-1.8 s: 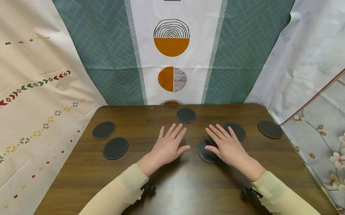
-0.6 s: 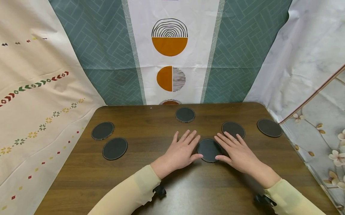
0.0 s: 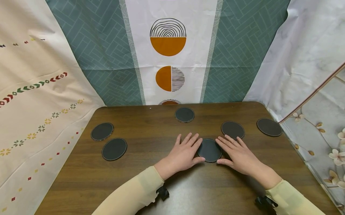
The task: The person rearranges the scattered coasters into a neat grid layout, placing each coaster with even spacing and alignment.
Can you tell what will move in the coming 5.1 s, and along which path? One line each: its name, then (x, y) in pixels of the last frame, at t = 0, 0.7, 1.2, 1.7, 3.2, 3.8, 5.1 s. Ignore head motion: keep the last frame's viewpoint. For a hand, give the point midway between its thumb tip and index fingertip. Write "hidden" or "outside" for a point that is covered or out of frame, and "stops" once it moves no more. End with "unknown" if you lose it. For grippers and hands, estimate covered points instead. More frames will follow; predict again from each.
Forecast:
round black coaster: (209, 150) (209, 150) (209, 150) (210, 150) hidden (204, 148) (188, 144)

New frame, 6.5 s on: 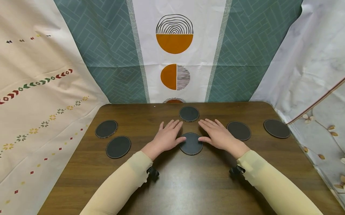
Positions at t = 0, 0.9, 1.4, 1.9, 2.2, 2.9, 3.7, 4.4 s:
right hand: (198, 131) (196, 118) (194, 116) (194, 115) (194, 115) (193, 116) (194, 120) unknown

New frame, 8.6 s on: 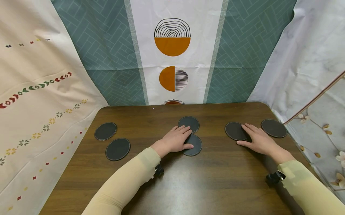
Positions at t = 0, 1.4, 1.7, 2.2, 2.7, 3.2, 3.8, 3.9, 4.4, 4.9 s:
round black coaster: (237, 131) (236, 131) (236, 131) (237, 132) (232, 133) (226, 136) (219, 140) (218, 141) (215, 143) (215, 143)
right hand: (239, 134) (237, 133) (237, 133) (237, 132) (233, 133) (226, 137) (220, 141) (219, 142) (216, 144) unknown

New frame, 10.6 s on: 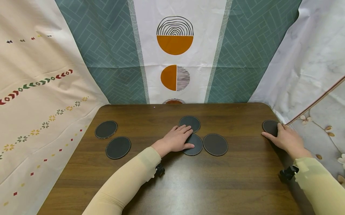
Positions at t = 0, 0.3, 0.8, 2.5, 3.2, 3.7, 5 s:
round black coaster: (274, 129) (273, 129) (274, 129) (260, 126) (243, 123) (231, 124) (214, 124)
right hand: (271, 129) (270, 129) (272, 129) (260, 125) (242, 123) (229, 123) (211, 124)

